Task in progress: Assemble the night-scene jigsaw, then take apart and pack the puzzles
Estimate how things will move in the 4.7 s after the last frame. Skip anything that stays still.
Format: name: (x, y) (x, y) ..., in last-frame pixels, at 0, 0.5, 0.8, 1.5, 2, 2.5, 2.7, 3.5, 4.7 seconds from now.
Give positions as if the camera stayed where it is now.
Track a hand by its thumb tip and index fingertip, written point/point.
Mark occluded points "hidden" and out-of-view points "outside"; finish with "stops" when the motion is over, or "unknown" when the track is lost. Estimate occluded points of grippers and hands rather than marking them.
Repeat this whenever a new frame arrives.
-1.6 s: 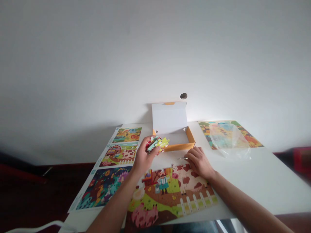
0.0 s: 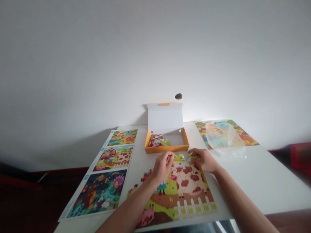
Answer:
stack of cow and fence jigsaw pieces: (180, 157) (178, 157) (179, 157) (179, 157) (180, 159) (178, 156) (178, 156) (177, 165) (173, 155)
left hand: (173, 157)/(175, 157) (172, 156)/(173, 153) (173, 158)/(175, 154) (176, 161)/(178, 155) (187, 176)/(181, 162) (181, 162)/(177, 159) (180, 161)/(176, 158) (185, 179)/(186, 164) (174, 156)/(172, 155)
right hand: (194, 160)/(189, 154) (190, 156)/(188, 155) (190, 158)/(190, 155) (187, 154)/(186, 151) (184, 156)/(182, 153) (184, 154)/(182, 152) (183, 153)/(181, 152) (182, 169)/(179, 163) (185, 184)/(185, 170)

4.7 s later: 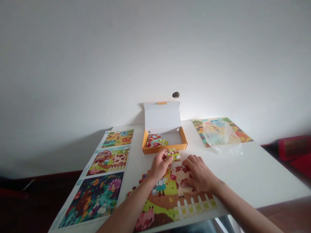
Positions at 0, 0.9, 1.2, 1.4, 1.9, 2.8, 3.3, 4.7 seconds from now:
farm scene jigsaw puzzle: (171, 195) (172, 195) (171, 195) (172, 195) (170, 197) (170, 197) (168, 200) (167, 202)
stack of cow and fence jigsaw pieces: (172, 155) (175, 158) (174, 158) (175, 158) (178, 165) (176, 170) (179, 167) (169, 155)
left hand: (173, 156)/(171, 155) (174, 159)/(174, 155) (173, 158)/(173, 154) (175, 161)/(177, 155) (181, 170)/(183, 164) (183, 176)/(180, 174) (185, 172)/(185, 166) (173, 154)/(173, 153)
right hand: (185, 183)/(185, 169) (184, 166)/(186, 168) (184, 167)/(187, 169) (183, 168)/(184, 170) (190, 156)/(189, 152) (173, 151)/(174, 152) (189, 178)/(189, 179) (177, 177)/(182, 162)

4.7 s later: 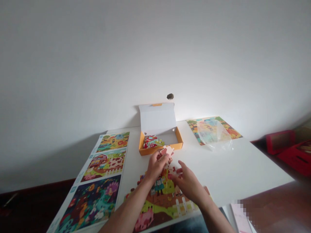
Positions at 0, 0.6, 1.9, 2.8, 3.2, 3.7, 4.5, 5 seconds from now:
farm scene jigsaw puzzle: (165, 199) (163, 201) (163, 201) (155, 201) (157, 200) (157, 203) stops
stack of cow and fence jigsaw pieces: (166, 154) (166, 158) (158, 156) (152, 151) (155, 159) (154, 170) (156, 173) (160, 172)
left hand: (170, 154)/(169, 152) (171, 159)/(170, 149) (160, 151)/(156, 142) (153, 149)/(149, 140) (157, 160)/(162, 153) (157, 175)/(158, 161) (159, 173)/(157, 161) (160, 173)/(159, 161)
right hand: (174, 176)/(178, 161) (178, 164)/(176, 161) (161, 174)/(164, 168) (161, 172)/(158, 172) (164, 169)/(161, 169) (169, 167)/(165, 166) (171, 176)/(169, 170) (192, 196)/(192, 184)

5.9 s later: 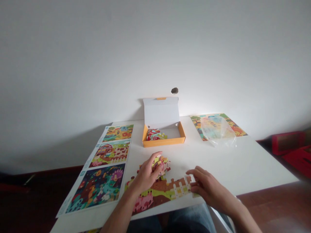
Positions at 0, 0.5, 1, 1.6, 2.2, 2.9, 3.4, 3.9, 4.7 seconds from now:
farm scene jigsaw puzzle: (158, 192) (158, 192) (155, 195) (153, 195) (148, 194) (148, 199) (148, 199) (148, 199) (160, 181)
stack of cow and fence jigsaw pieces: (162, 164) (162, 165) (162, 164) (160, 163) (144, 155) (143, 155) (154, 158) (167, 129) (169, 134)
left hand: (161, 165)/(162, 154) (162, 165)/(163, 153) (161, 164)/(162, 153) (159, 161)/(158, 152) (144, 153)/(138, 146) (144, 154)/(138, 146) (147, 159)/(147, 147) (143, 155)/(145, 151) (161, 185)/(152, 162)
right hand: (197, 186)/(188, 177) (192, 187)/(187, 180) (180, 199)/(176, 192) (175, 192)/(175, 188) (157, 186)/(158, 177) (158, 169)/(158, 163) (153, 159)/(157, 153) (166, 128)/(168, 124) (157, 169)/(159, 156)

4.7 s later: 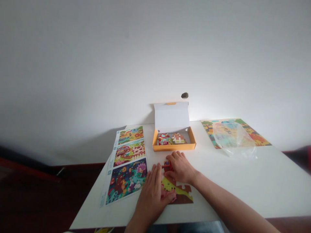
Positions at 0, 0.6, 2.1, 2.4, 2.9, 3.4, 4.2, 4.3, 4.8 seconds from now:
farm scene jigsaw puzzle: (169, 188) (169, 186) (168, 183) (166, 182) (165, 182) (161, 174) (165, 171) (164, 173) (190, 138)
three-picture reference poster: (126, 163) (118, 168) stops
left hand: (170, 191)/(161, 167) (136, 190)/(131, 174) (165, 190)/(164, 176) (165, 189)/(161, 172) (166, 189)/(160, 169) (154, 181)/(155, 174) (151, 180)/(148, 172) (153, 180)/(153, 173) (182, 190)/(178, 171)
right hand: (166, 174)/(168, 161) (169, 180)/(168, 160) (169, 176)/(171, 167) (168, 185)/(170, 172) (168, 187)/(170, 174) (165, 176)/(165, 171) (165, 170)/(164, 162) (162, 173)/(163, 167) (186, 140)/(189, 136)

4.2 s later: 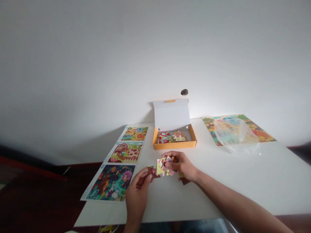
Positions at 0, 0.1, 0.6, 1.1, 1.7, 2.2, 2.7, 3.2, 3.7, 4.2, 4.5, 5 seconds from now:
orange cardboard puzzle box: (174, 135) (174, 135) (174, 135) (174, 135) (173, 135) (173, 138) (171, 141) (173, 148) (182, 149) (190, 150) (187, 145) (218, 116)
farm scene jigsaw puzzle: (165, 166) (164, 168) (189, 133) (186, 136) hidden hidden hidden hidden hidden hidden hidden hidden
stack of red and green jigsaw pieces: (165, 137) (165, 137) (165, 137) (165, 137) (166, 138) (165, 141) (164, 146) hidden hidden hidden hidden hidden
empty clear plastic bag: (236, 136) (236, 136) (236, 136) (236, 136) (236, 136) (236, 136) (236, 136) (236, 136) (236, 136) (224, 127) (223, 132) (197, 162)
safari animal jigsaw puzzle: (237, 129) (237, 129) (237, 129) (237, 129) (237, 129) (237, 129) (237, 129) (237, 129) (237, 129) (235, 129) (234, 132) (211, 164)
left hand: (152, 176)/(149, 168) (154, 176)/(153, 170) (183, 186)/(178, 167) (183, 173)/(184, 166) (158, 139)/(154, 132) (158, 143)/(155, 133) (158, 140)/(153, 127) (150, 143)/(151, 144) (163, 143)/(163, 136) (178, 170)/(177, 143) (174, 160)/(173, 140) (203, 126)/(200, 112)
right hand: (165, 165)/(164, 159) (163, 169)/(164, 163) (186, 136)/(189, 132) (188, 132)/(189, 125) (192, 138)/(191, 129) (190, 135)/(189, 134) (192, 136)/(191, 131) (199, 132)/(196, 132) (223, 134)/(251, 125) (231, 131)/(234, 125) (229, 139)/(228, 131) (205, 170)/(206, 151)

